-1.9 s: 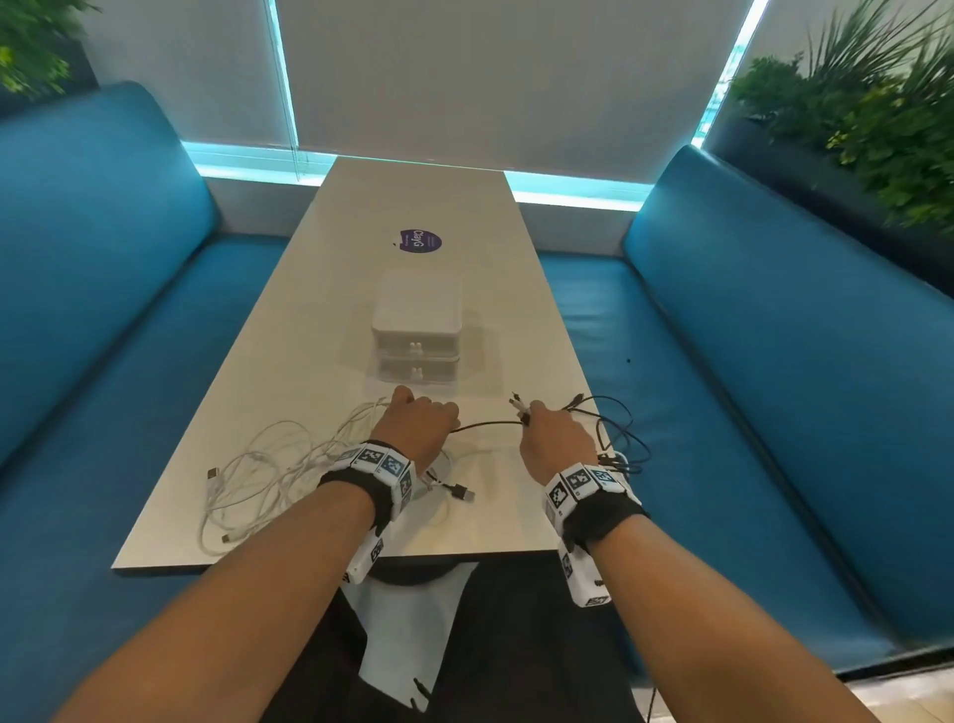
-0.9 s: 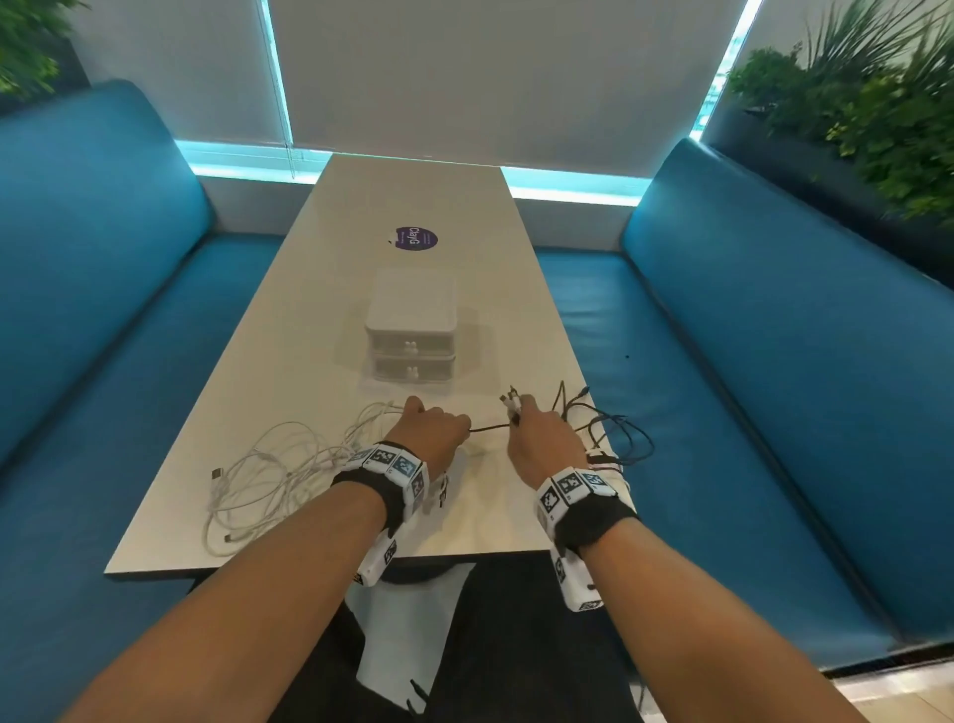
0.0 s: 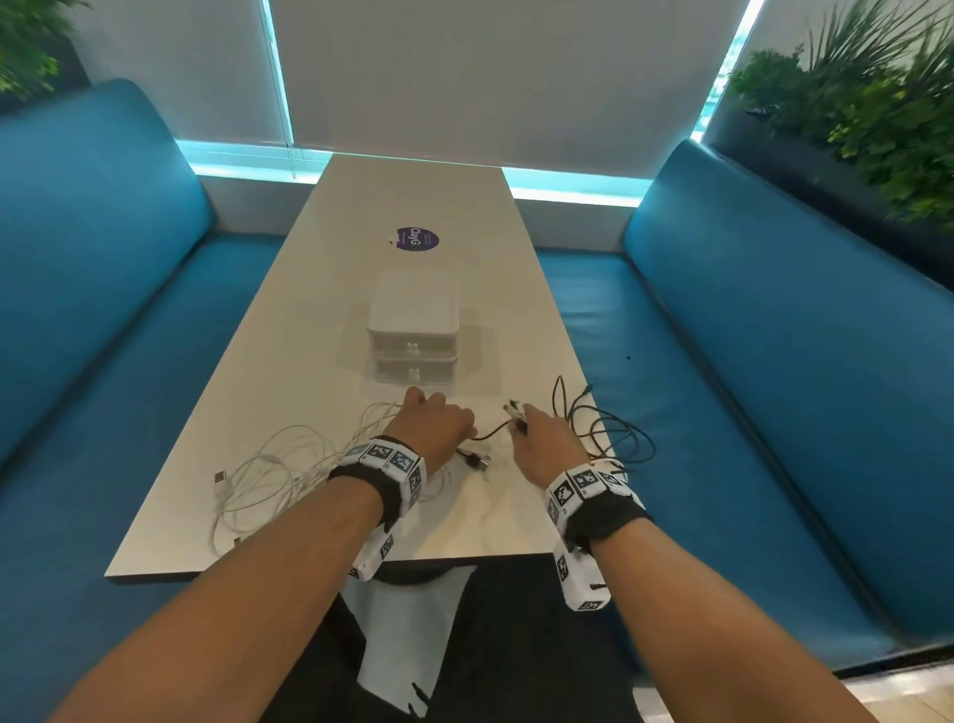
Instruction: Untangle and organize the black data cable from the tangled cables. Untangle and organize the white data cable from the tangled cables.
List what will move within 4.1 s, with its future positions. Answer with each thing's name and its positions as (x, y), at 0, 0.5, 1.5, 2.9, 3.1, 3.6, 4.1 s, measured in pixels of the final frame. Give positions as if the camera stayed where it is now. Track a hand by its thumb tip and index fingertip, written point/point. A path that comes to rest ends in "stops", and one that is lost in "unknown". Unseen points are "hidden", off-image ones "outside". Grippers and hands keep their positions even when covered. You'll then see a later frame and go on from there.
black data cable: (595, 428) (605, 426) (630, 470) (619, 466) stops
white data cable: hidden hidden hidden (372, 427) (466, 422) (468, 430) (483, 437)
tangled white cable: (283, 479) (283, 479) (383, 456) (283, 480) stops
left hand: (468, 421)/(459, 435) (452, 431)/(460, 429) (382, 388)/(402, 385) (455, 421)/(464, 422) (444, 435)/(458, 413) (466, 435)/(459, 369) (458, 445)/(469, 456)
right hand: (512, 424)/(518, 423) (538, 430)/(541, 435) (493, 417)/(481, 434) (479, 414)/(475, 436) (473, 426)/(472, 431) (473, 422)/(465, 425) (496, 417)/(490, 434)

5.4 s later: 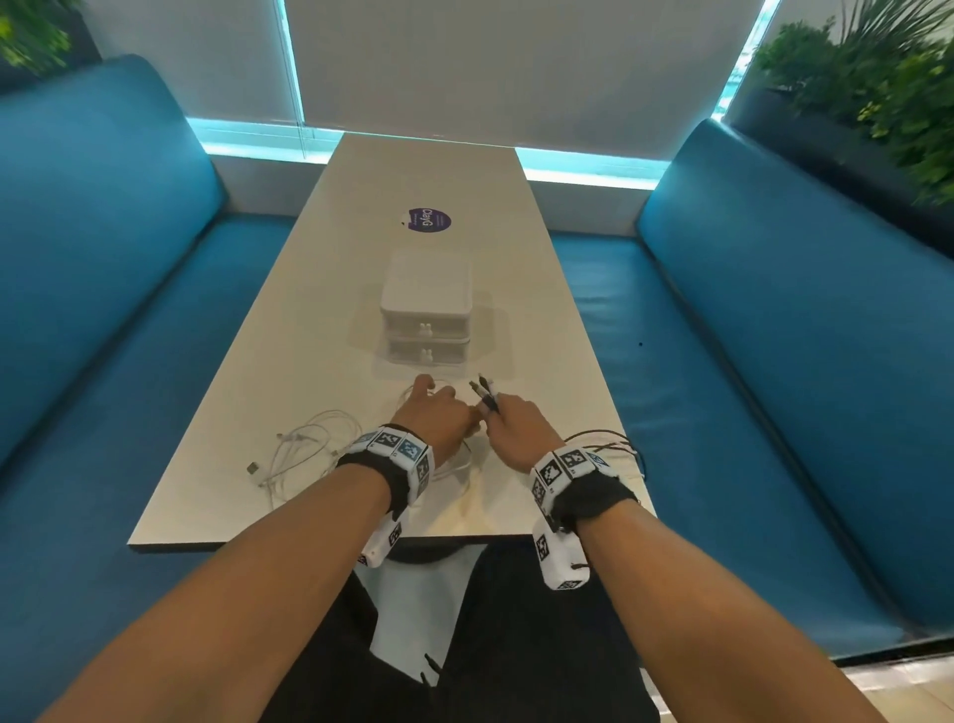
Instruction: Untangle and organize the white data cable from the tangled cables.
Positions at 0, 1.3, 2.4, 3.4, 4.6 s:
black data cable: (614, 444) (541, 398) (610, 444) (607, 437) (550, 396)
white data cable: (477, 422) (492, 417) (482, 419) (483, 407) (495, 403)
tangled white cable: (316, 450) (309, 447) (310, 451) (304, 455) (315, 430)
left hand: (447, 423)/(462, 432) (427, 412)/(441, 427) (469, 399)/(468, 405) (469, 401)/(465, 408) (442, 395)/(431, 401)
right hand: (486, 408)/(488, 418) (542, 404)/(545, 408) (488, 400)/(497, 419) (499, 401)/(502, 409) (558, 401)/(558, 410)

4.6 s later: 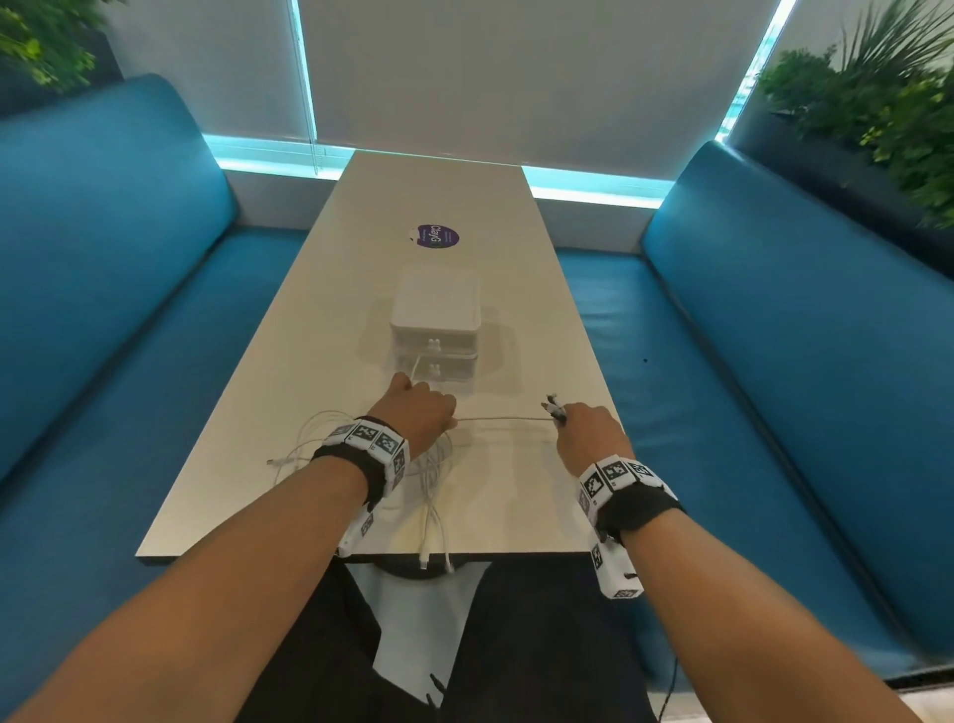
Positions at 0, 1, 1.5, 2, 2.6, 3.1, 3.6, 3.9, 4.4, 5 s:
black data cable: (558, 413) (623, 462) (624, 466) (610, 461) (577, 429) (632, 477) (634, 488) (632, 485) (628, 487) (635, 489)
white data cable: (502, 419) (495, 419) (484, 425) (562, 424) (627, 428) (579, 416) (575, 421) stops
white data cable: hidden hidden hidden hidden hidden hidden hidden (443, 486) (471, 490) (448, 423)
tangled white cable: (325, 444) (357, 428) (357, 437) (342, 436) (330, 420) (324, 426) (344, 435) (342, 442) (346, 454) (325, 446)
left hand: (450, 410)/(439, 416) (453, 409)/(453, 412) (444, 418)/(439, 421) (457, 422)/(460, 420) (430, 390)/(433, 395) (434, 433)/(441, 428) (413, 485)/(435, 473) (428, 480)/(447, 466) (467, 465)/(465, 464) (433, 428)/(427, 425)
right hand: (566, 418)/(565, 427) (526, 413)/(528, 416) (528, 427)/(526, 430) (496, 420)/(492, 407) (591, 442)/(586, 446) (544, 442)/(545, 449) (522, 443)/(529, 450) (509, 444)/(518, 454) (504, 457)/(514, 467) (518, 435)/(502, 446)

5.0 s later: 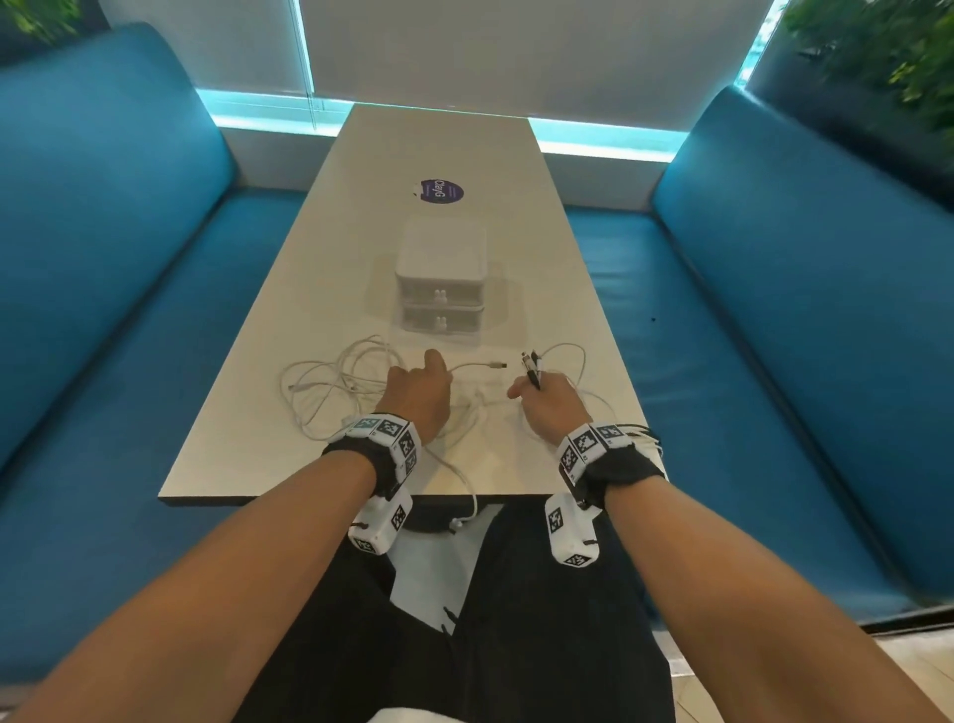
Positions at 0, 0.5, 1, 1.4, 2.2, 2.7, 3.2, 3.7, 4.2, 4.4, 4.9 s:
black data cable: (641, 434) (633, 423) (633, 414) (627, 402) (624, 401) (633, 405) (628, 401) (636, 410) (625, 404) stops
white data cable: (575, 373) (565, 368) (533, 332) (532, 351) (590, 374) (607, 369) (600, 368) (644, 384) (612, 376) (604, 383) (648, 399)
white data cable: (455, 373) (495, 394) (495, 399) (486, 396) (496, 383) (492, 356) (493, 362) (497, 373) (498, 374) (544, 357) (500, 371)
left hand: (440, 377)/(434, 375) (477, 399)/(479, 393) (432, 386)/(457, 392) (452, 389)/(470, 385) (452, 369)/(462, 361) (453, 349)/(448, 350) (453, 365)/(460, 360) (445, 377)/(453, 369) (462, 382)/(459, 381) (468, 380)/(469, 382) (434, 375)/(444, 374)
right hand: (525, 383)/(508, 395) (512, 368)/(511, 384) (527, 335)/(523, 367) (482, 371)/(484, 393) (504, 355)/(502, 371) (529, 363)/(536, 369) (524, 351)/(530, 361) (538, 374)/(543, 387) (525, 351)/(531, 326) (498, 373)/(503, 380) (555, 369)/(557, 376)

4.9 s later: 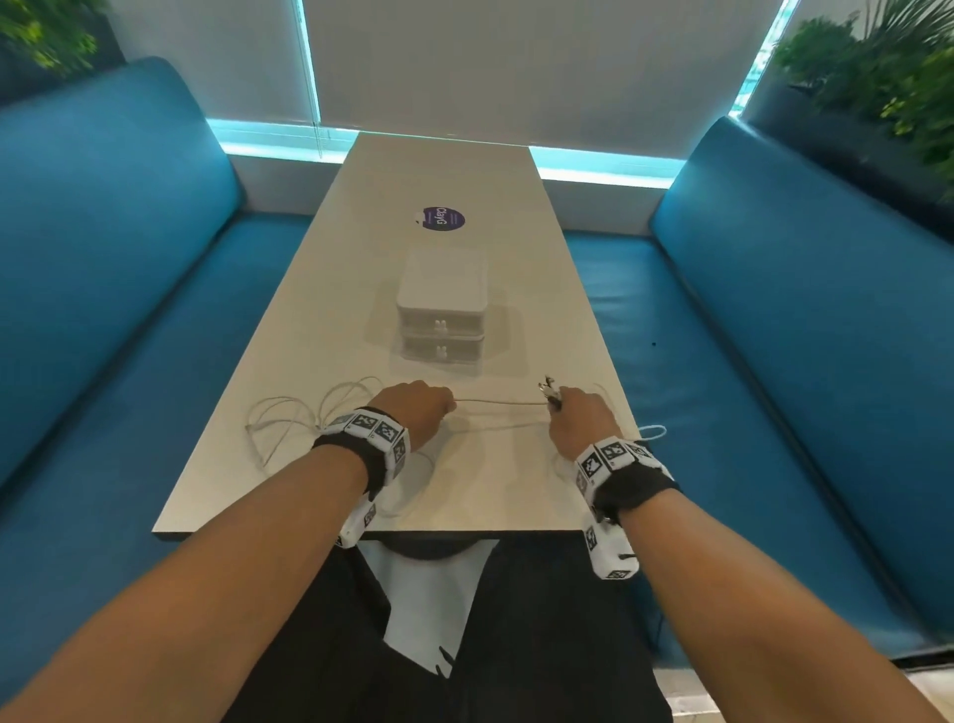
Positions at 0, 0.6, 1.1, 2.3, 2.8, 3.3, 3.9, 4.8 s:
black data cable: (626, 444) (638, 450) (630, 415) (627, 466) stops
white data cable: (648, 432) (632, 412) (741, 482) hidden hidden hidden hidden hidden
white data cable: (499, 402) (500, 420) (605, 418) (600, 336) stops
white data cable: hidden hidden hidden (412, 438) (442, 431) (446, 420) (382, 407) (402, 408)
left hand: (434, 406)/(443, 404) (459, 415)/(475, 409) (452, 390)/(468, 365) (352, 401)/(340, 373) (442, 386)/(425, 381) (447, 411)/(440, 417) (456, 421)/(466, 417) (476, 420)/(487, 429)
right hand: (555, 400)/(557, 407) (523, 427)/(532, 430) (649, 430)/(640, 436) (497, 428)/(500, 439) (499, 428)/(499, 436) (499, 426)/(507, 432) (504, 415)/(506, 430) (500, 394)/(503, 407)

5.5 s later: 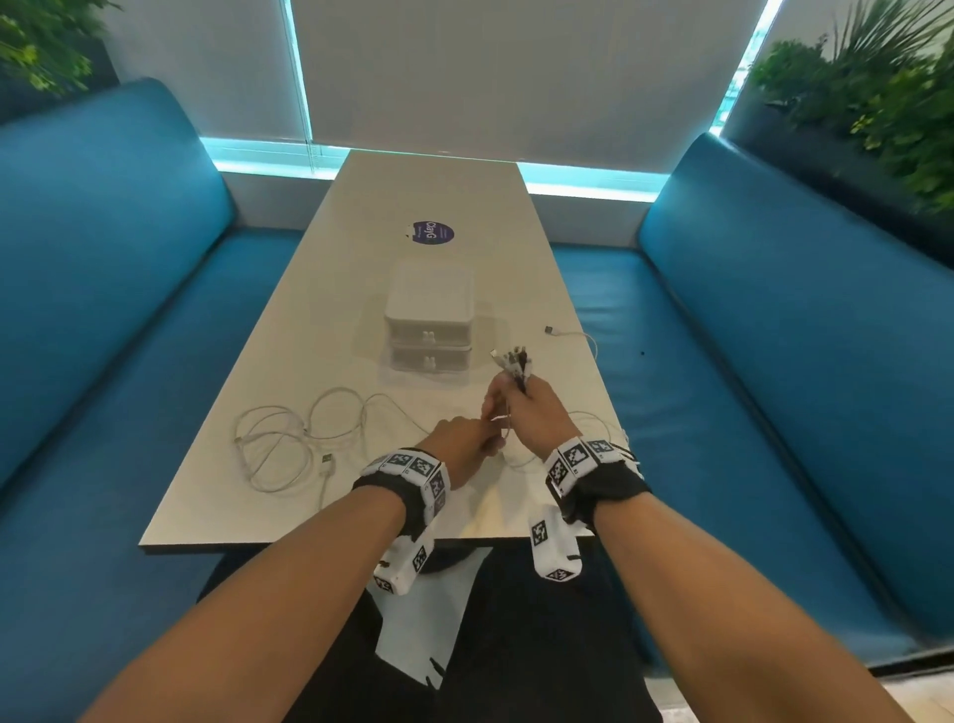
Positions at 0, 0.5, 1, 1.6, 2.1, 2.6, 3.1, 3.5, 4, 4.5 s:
black data cable: (623, 455) (615, 447) (617, 447) (616, 458) (625, 455) (618, 462) (625, 460) (619, 457) (620, 464) (564, 417)
white data cable: (425, 425) (481, 424) (479, 413) (479, 422) (489, 420) (483, 422) (495, 412) (543, 390) (557, 403) (624, 396)
left hand: (487, 443)/(491, 452) (438, 404)/(445, 413) (471, 411)/(470, 415) (467, 418)/(459, 420) (421, 424)/(437, 429) (466, 423)/(462, 430) (450, 404)/(438, 421) (478, 417)/(465, 428) (474, 424)/(467, 431) (465, 422)/(464, 424)
right hand: (503, 375)/(491, 400) (521, 421)/(526, 424) (489, 414)/(479, 428) (492, 417)/(500, 422) (540, 422)/(544, 429) (493, 419)/(495, 422) (535, 412)/(541, 419) (511, 423)/(508, 428) (498, 432)/(492, 435) (578, 435)/(572, 439)

